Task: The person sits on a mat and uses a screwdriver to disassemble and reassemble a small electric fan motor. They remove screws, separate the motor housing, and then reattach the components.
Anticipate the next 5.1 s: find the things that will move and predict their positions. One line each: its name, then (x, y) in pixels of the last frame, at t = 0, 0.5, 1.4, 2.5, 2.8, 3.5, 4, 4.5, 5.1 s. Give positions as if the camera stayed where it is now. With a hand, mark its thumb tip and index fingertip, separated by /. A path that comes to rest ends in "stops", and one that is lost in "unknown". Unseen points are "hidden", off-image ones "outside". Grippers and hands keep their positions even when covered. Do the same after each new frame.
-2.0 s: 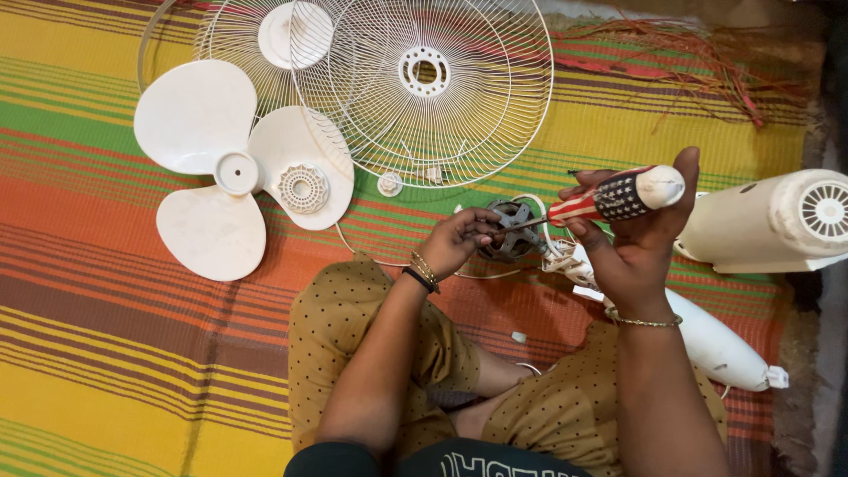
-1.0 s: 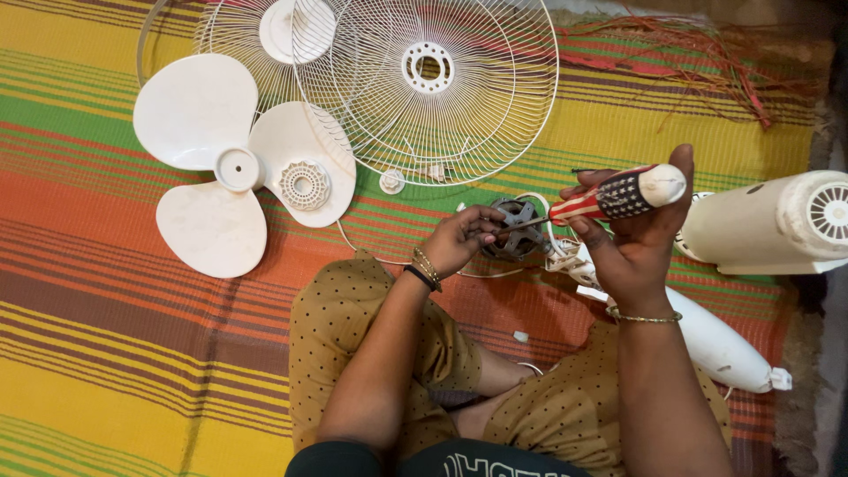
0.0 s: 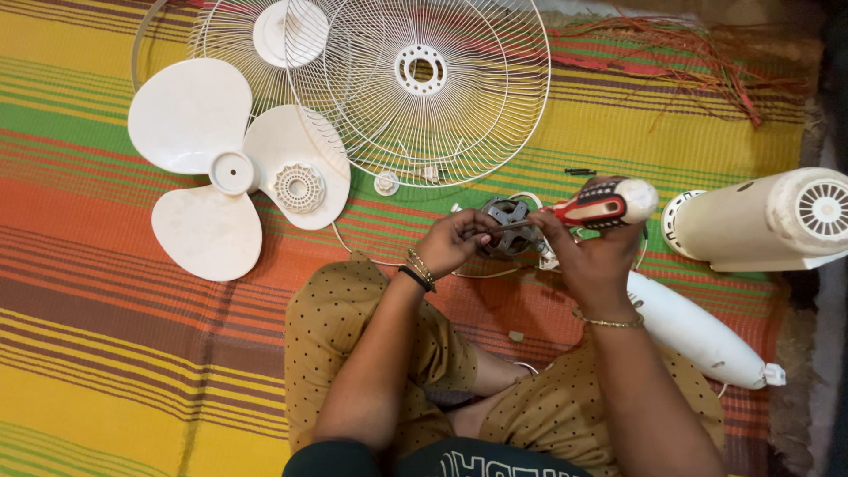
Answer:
screwdriver with stars-and-stripes handle: (578, 212) (564, 213) (547, 253) (550, 241) (548, 242) (545, 245) (592, 220) (582, 179) (561, 188)
left hand: (487, 240)/(494, 226) (488, 246)/(493, 239) (489, 263)/(502, 246) (495, 258)/(523, 246) (500, 255)/(524, 245) (476, 260)/(475, 248) (473, 244)/(488, 240) (491, 236)/(486, 226) (489, 233)/(497, 232)
right hand: (537, 214)/(593, 178) (528, 227)/(576, 169) (533, 270)/(588, 229) (584, 260)/(589, 222) (563, 251)/(592, 217) (555, 260)/(586, 228) (620, 236)/(664, 205) (625, 183)/(637, 184) (554, 209)/(553, 194)

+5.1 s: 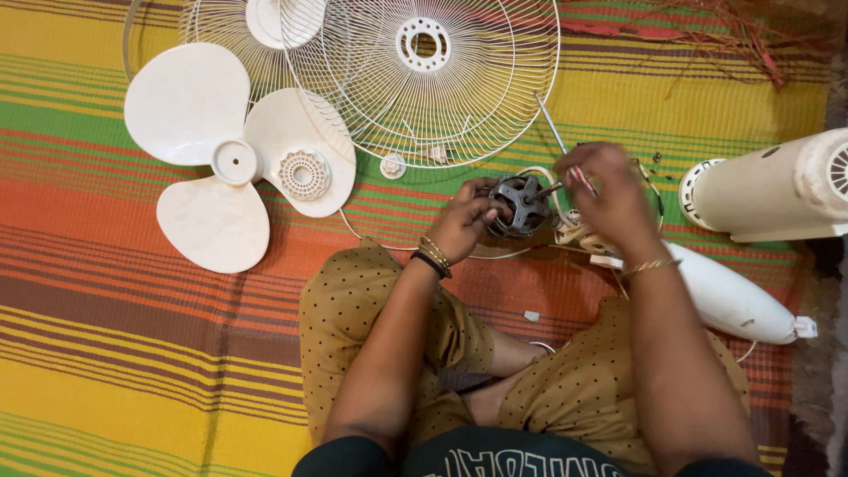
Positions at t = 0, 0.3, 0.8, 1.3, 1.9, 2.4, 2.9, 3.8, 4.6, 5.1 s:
grey metal fan motor: (517, 207) (507, 203) (502, 198) stops
left hand: (496, 212)/(505, 211) (484, 197)/(493, 190) (480, 188)/(486, 178) (478, 185)/(484, 176) (474, 208)/(481, 220) (471, 204)/(480, 216) (471, 202)/(478, 214) (473, 200)/(479, 213) (485, 219)/(479, 200) (491, 211)/(484, 202)
right hand: (565, 185)/(564, 169) (515, 211)/(502, 195) (489, 208)/(505, 201) (488, 207)/(503, 195) (497, 208)/(501, 199) (500, 207)/(501, 193) (496, 209)/(503, 196) (496, 208)/(502, 194) (492, 205)/(508, 204) (504, 206)/(502, 195)

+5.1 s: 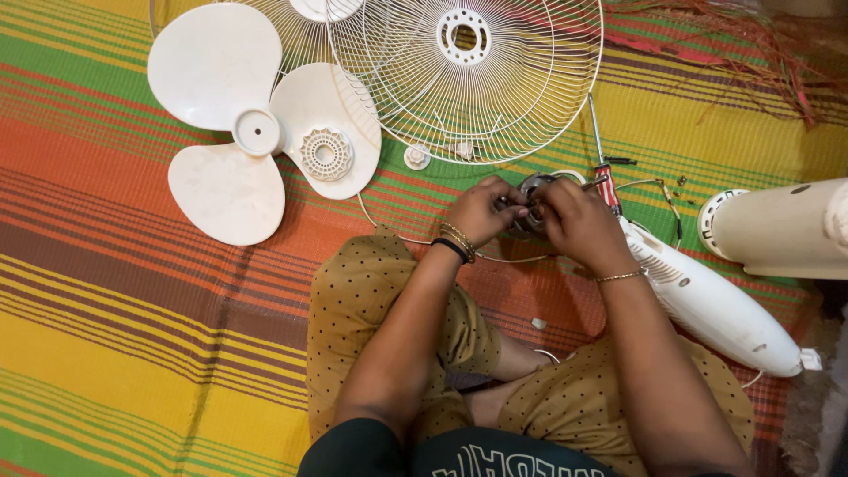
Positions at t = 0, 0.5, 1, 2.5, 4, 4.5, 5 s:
grey metal fan motor: (534, 204) (535, 203) (547, 205) (542, 216) (504, 242) (509, 240) (515, 234)
left hand: (525, 213)/(519, 203) (525, 212)/(520, 202) (526, 210)/(524, 202) (532, 222)/(533, 214) (469, 272)/(475, 270) (476, 270)/(481, 270) (485, 258)/(487, 254)
right hand: (542, 209)/(541, 197) (530, 209)/(541, 205) (612, 193)/(617, 192) (576, 213)/(569, 216) (541, 245)/(535, 242) (547, 246)/(541, 243) (550, 236)/(548, 232)

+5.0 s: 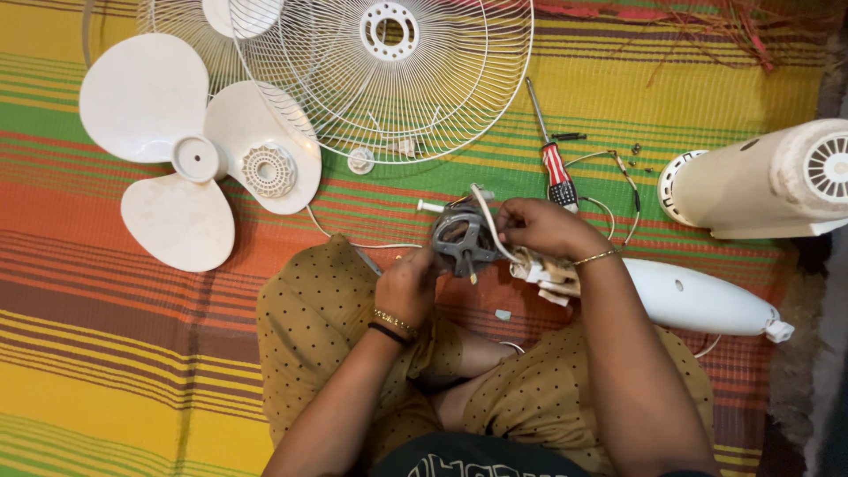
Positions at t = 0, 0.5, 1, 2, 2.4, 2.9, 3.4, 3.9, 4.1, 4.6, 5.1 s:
grey metal fan motor: (465, 238) (479, 215) (478, 209) (478, 207) (480, 205) (479, 204) (482, 202) (484, 202) (484, 200) (482, 207) (479, 206)
left hand: (434, 269)/(435, 264) (455, 233)/(448, 231) (454, 238)/(447, 217) (452, 233)/(448, 202) (449, 230)/(455, 203) (450, 219)/(448, 192) (449, 225)/(458, 195) (455, 226)/(454, 189) (460, 219)/(446, 190) (461, 226)/(451, 201) (446, 225)/(438, 194)
right hand: (504, 236)/(503, 231) (518, 198)/(516, 190) (514, 195)/(517, 191) (515, 193)/(519, 189) (518, 190)/(522, 186) (520, 187)/(524, 182) (523, 187)/(526, 180) (524, 187)/(526, 179) (524, 186)/(526, 177) (522, 192)/(524, 176) (518, 192)/(530, 170)

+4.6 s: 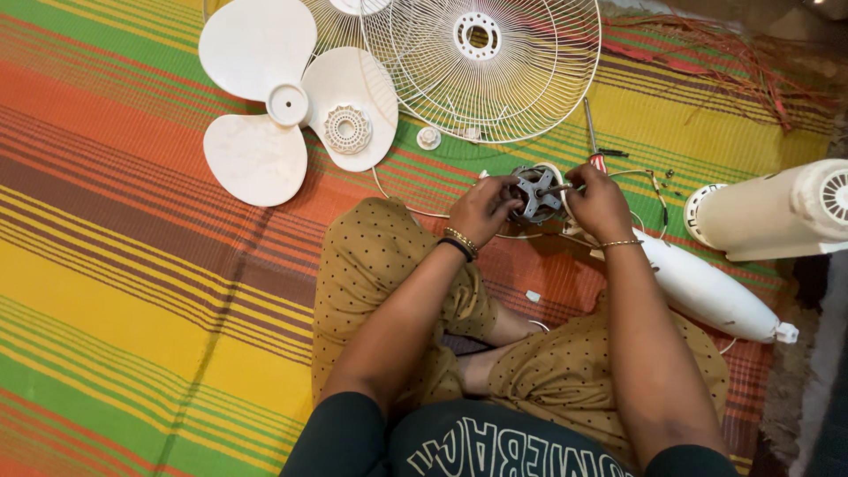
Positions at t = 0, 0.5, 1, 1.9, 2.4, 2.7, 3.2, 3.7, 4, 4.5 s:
left hand: (517, 202)/(513, 177) (494, 210)/(493, 180) (496, 210)/(501, 191) (495, 208)/(498, 197) (493, 213)/(496, 200) (496, 210)/(496, 198) stops
right hand: (568, 190)/(571, 177) (569, 184)/(584, 166) (507, 224)/(506, 210) (496, 207)/(514, 203) (499, 213)/(510, 199) (497, 207)/(514, 197) (501, 200)/(513, 199) (501, 202)/(511, 197) (502, 200)/(509, 196) (503, 201)/(514, 203)

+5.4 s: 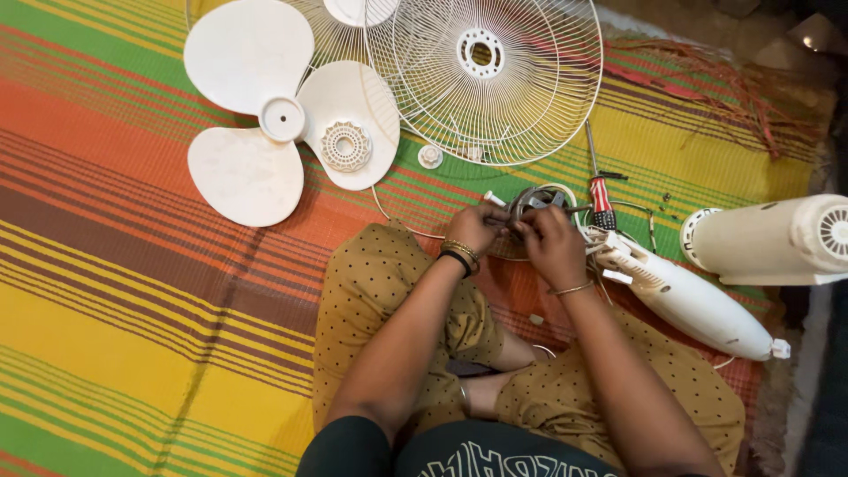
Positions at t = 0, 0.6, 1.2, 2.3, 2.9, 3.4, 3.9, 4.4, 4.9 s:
grey metal fan motor: (538, 213) (535, 206) (543, 213) (596, 237) (578, 233) (560, 237) (551, 238) (556, 226) (582, 207)
white fan stand column with buttons: (688, 303) (694, 298) (696, 290) (738, 282) (757, 277) stops
left hand: (503, 229)/(506, 218) (498, 210)/(501, 190) (518, 230)/(511, 210) (569, 269)/(600, 245) (557, 252)/(571, 236) (540, 247)/(554, 236) (530, 243)/(542, 234) (541, 230)/(549, 216) (562, 211)/(565, 201)
right hand: (520, 224)/(529, 218) (516, 237)/(537, 201) (532, 237)/(570, 184) (608, 228)/(585, 196) (586, 216)/(565, 192) (564, 217)/(546, 202) (553, 213)/(537, 203) (578, 179)/(547, 195) (643, 185)/(642, 179)

